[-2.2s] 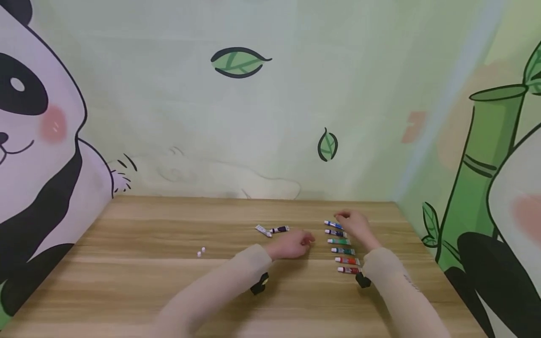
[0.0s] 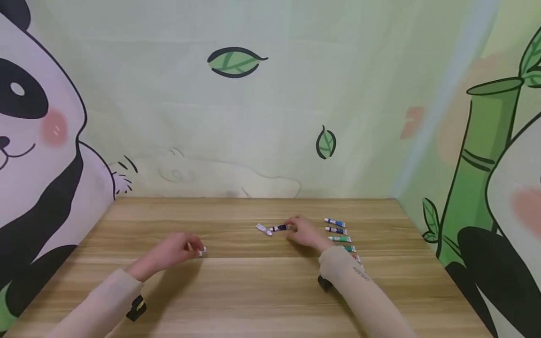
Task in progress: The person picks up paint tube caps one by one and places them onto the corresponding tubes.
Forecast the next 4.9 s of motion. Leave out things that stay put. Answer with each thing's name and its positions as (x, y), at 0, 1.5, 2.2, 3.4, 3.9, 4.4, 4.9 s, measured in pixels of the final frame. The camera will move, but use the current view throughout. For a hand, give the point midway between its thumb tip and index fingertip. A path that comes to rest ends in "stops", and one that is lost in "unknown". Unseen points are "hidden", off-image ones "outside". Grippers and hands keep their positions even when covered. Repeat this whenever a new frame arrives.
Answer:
purple paint tube: (280, 228) (278, 230) (289, 235) (297, 230) (293, 213) (283, 211) (267, 219)
small white cap: (200, 253) hidden (200, 251) (193, 237) (201, 216) (224, 206) (240, 211)
left hand: (205, 246) (203, 252) (201, 248) (198, 233) (204, 215) (225, 205) (240, 210)
right hand: (281, 225) (280, 228) (289, 233) (295, 229) (292, 215) (283, 213) (269, 220)

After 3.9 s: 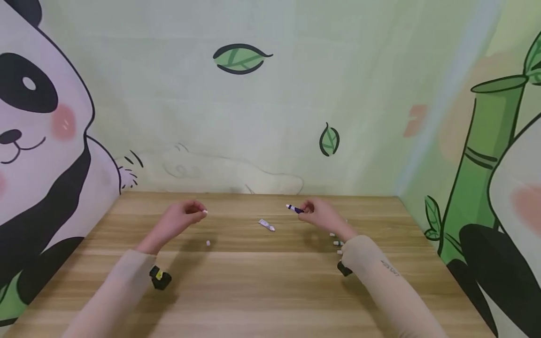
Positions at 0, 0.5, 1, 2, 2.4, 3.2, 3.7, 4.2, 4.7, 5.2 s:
purple paint tube: (296, 209) (286, 207) (270, 214) (267, 220) (266, 218) (263, 220) (264, 222) (262, 219) stops
small white cap: (205, 211) (228, 202) (244, 206) (252, 216) (251, 214) (251, 218) (252, 219) (248, 215) stops
left hand: (209, 210) (229, 201) (244, 205) (252, 212) (250, 210) (251, 214) (253, 216) (249, 212) stops
right hand: (294, 212) (286, 209) (272, 215) (268, 221) (266, 219) (266, 221) (266, 218) (265, 215) (271, 216) (271, 220)

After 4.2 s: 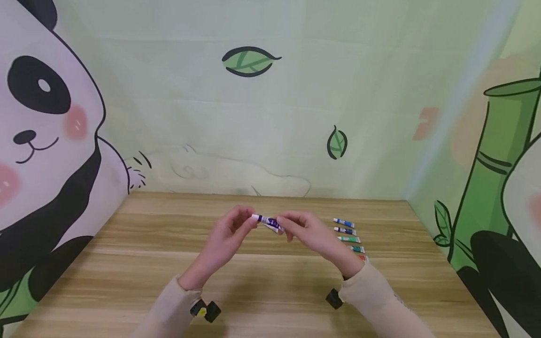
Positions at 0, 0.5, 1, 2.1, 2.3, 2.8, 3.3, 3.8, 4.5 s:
right hand: (272, 217) (279, 218) (278, 222) (280, 222) (279, 222) (279, 226) (278, 226) (277, 223) (277, 229)

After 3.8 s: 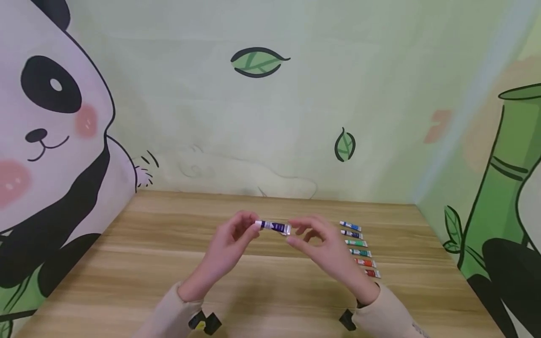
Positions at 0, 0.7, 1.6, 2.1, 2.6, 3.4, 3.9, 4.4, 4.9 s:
purple paint tube: (276, 227) (279, 231) (279, 234) (285, 235) (293, 228) (315, 200) (340, 185) (344, 191) (352, 205)
small white cap: (259, 223) (261, 226) (264, 230) (268, 231) (277, 228) (302, 198) (328, 185) (331, 191) (341, 205)
left hand: (259, 220) (261, 223) (264, 226) (267, 226) (276, 226) (298, 196) (322, 184) (325, 190) (330, 206)
right hand: (283, 225) (284, 231) (286, 235) (288, 232) (297, 227) (319, 203) (340, 185) (344, 191) (351, 206)

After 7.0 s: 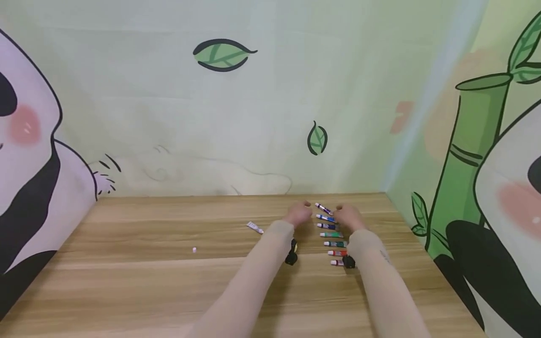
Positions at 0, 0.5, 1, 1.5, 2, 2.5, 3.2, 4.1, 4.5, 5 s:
white paint tube: (254, 227) (254, 227) (254, 227) (254, 227) (250, 228) (251, 230) (262, 200) (255, 200) (257, 203) (256, 208)
small white cap: (194, 250) (194, 250) (194, 250) (194, 250) hidden hidden (204, 201) (231, 203) (240, 205) (242, 208)
left hand: (303, 205) (264, 188) (214, 184) (201, 218) (203, 243) (201, 243) (207, 200) (230, 201) (237, 204) (241, 206)
right hand: (326, 208) (313, 198) (287, 198) (255, 217) (249, 225) (250, 226) (257, 194) (255, 191) (256, 197) (256, 202)

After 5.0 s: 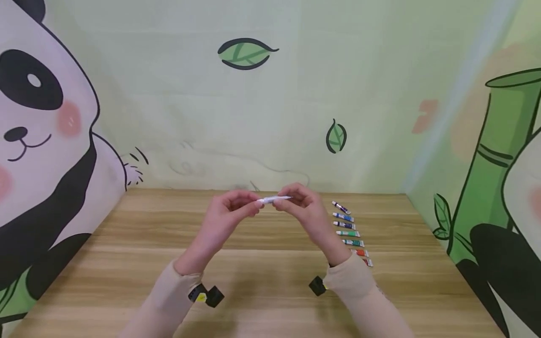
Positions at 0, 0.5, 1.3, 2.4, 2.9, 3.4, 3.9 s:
white paint tube: (276, 199) (269, 206) (276, 214) (283, 222) (289, 222) (302, 223) (350, 242)
small white cap: (260, 201) (259, 204) (266, 214) (275, 222) (277, 221) (287, 221) (337, 242)
left hand: (259, 199) (259, 203) (265, 211) (271, 222) (276, 219) (287, 220) (329, 239)
right hand: (274, 196) (272, 204) (279, 207) (281, 215) (288, 213) (307, 219) (346, 235)

